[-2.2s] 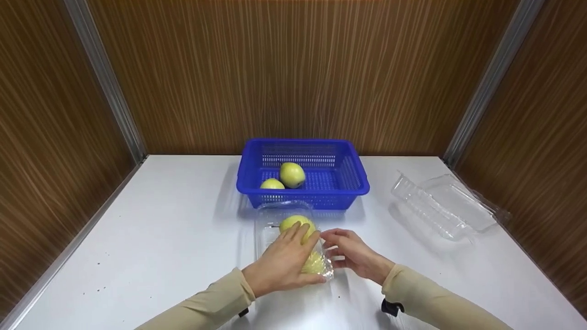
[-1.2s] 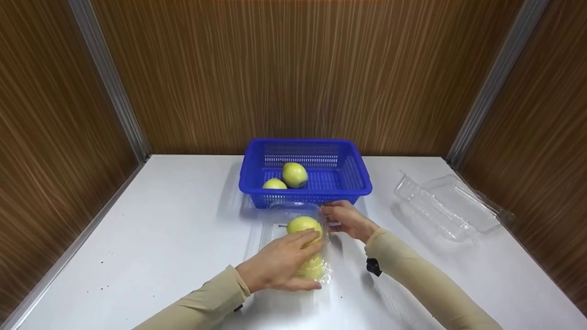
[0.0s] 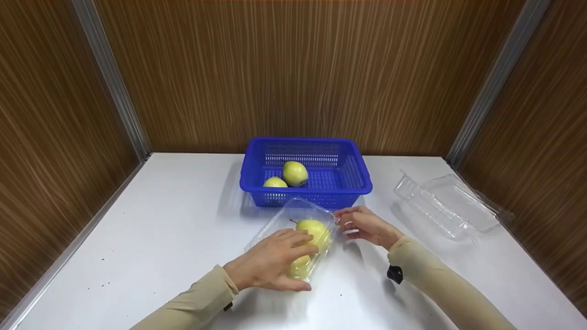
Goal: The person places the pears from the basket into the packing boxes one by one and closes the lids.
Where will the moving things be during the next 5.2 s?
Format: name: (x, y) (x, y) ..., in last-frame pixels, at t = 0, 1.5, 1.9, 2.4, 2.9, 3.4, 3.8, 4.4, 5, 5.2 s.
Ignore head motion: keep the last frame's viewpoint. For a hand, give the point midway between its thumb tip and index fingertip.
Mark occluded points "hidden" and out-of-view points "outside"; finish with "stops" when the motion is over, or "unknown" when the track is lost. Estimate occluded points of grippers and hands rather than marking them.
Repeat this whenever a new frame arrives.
clear plastic clamshell box: (293, 240) (305, 232) (305, 232) (305, 232) (293, 231) (278, 231) (262, 229) (224, 220) (197, 210) (191, 206)
clear plastic clamshell box: (449, 206) (449, 206) (449, 206) (449, 206) (449, 206) (449, 206) (449, 206) (449, 206) (442, 211) (438, 213)
yellow pear: (313, 235) (321, 240) (320, 240) (320, 240) (307, 239) (290, 241) (272, 239) (231, 233) (205, 220) (200, 215)
yellow pear: (296, 264) (283, 239) (283, 239) (282, 239) (270, 237) (254, 235) (237, 233) (202, 225) (174, 215) (169, 212)
left hand: (319, 266) (272, 239) (273, 251) (273, 251) (260, 249) (240, 244) (223, 240) (187, 227) (162, 220) (157, 218)
right hand: (340, 219) (354, 255) (354, 255) (353, 255) (358, 238) (379, 210) (408, 188) (470, 197) (460, 215) (457, 217)

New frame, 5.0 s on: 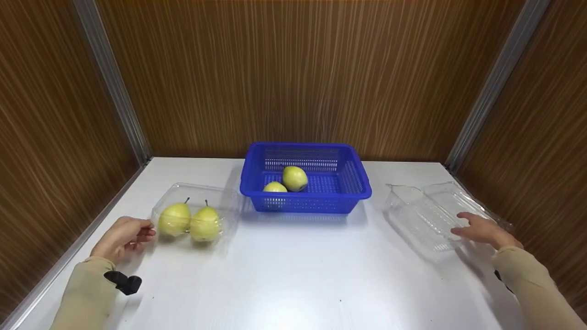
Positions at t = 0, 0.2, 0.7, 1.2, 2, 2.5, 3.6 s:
clear plastic clamshell box: (440, 216) (436, 218) (420, 233) (396, 241) (362, 248) (347, 248) hidden
yellow pear: (205, 225) (200, 219) (201, 213) stops
left hand: (161, 225) (156, 222) (145, 208) (158, 194) (215, 181) (253, 178) unknown
right hand: (458, 220) (455, 222) (444, 237) (411, 241) (371, 238) (354, 237) unknown

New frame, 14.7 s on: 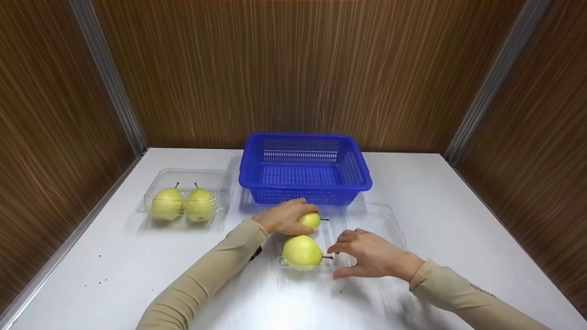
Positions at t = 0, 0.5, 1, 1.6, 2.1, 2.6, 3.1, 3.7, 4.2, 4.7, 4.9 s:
clear plastic clamshell box: (339, 238) (340, 240) (344, 239) (348, 238) (350, 237) (344, 238) (330, 238) (320, 240) stops
yellow pear: (302, 251) (302, 251) (302, 251) (302, 251) (304, 258) (306, 261) stops
yellow pear: (305, 221) (303, 221) (301, 222) (302, 223) (305, 227) (303, 231) stops
left hand: (321, 220) (319, 219) (304, 219) (297, 222) (297, 222) (294, 220) (291, 217) (290, 212) (287, 209) (287, 200) (290, 201)
right hand: (336, 261) (353, 232) (389, 222) (407, 208) (409, 199) (387, 183) (349, 190) (304, 219) (298, 228) (293, 236) (293, 239)

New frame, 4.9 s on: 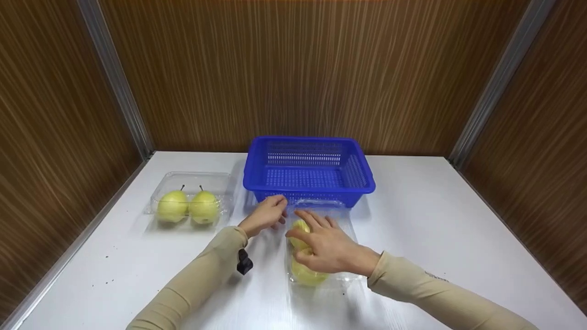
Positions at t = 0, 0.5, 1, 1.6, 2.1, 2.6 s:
clear plastic clamshell box: (321, 244) (322, 245) (323, 244) (320, 241) (314, 232) hidden
yellow pear: (311, 268) (310, 268) (314, 267) (329, 263) (334, 244) hidden
left hand: (293, 203) (298, 204) (289, 208) (280, 222) (276, 230) unknown
right hand: (296, 241) (294, 261) (303, 278) (325, 276) (348, 240) unknown

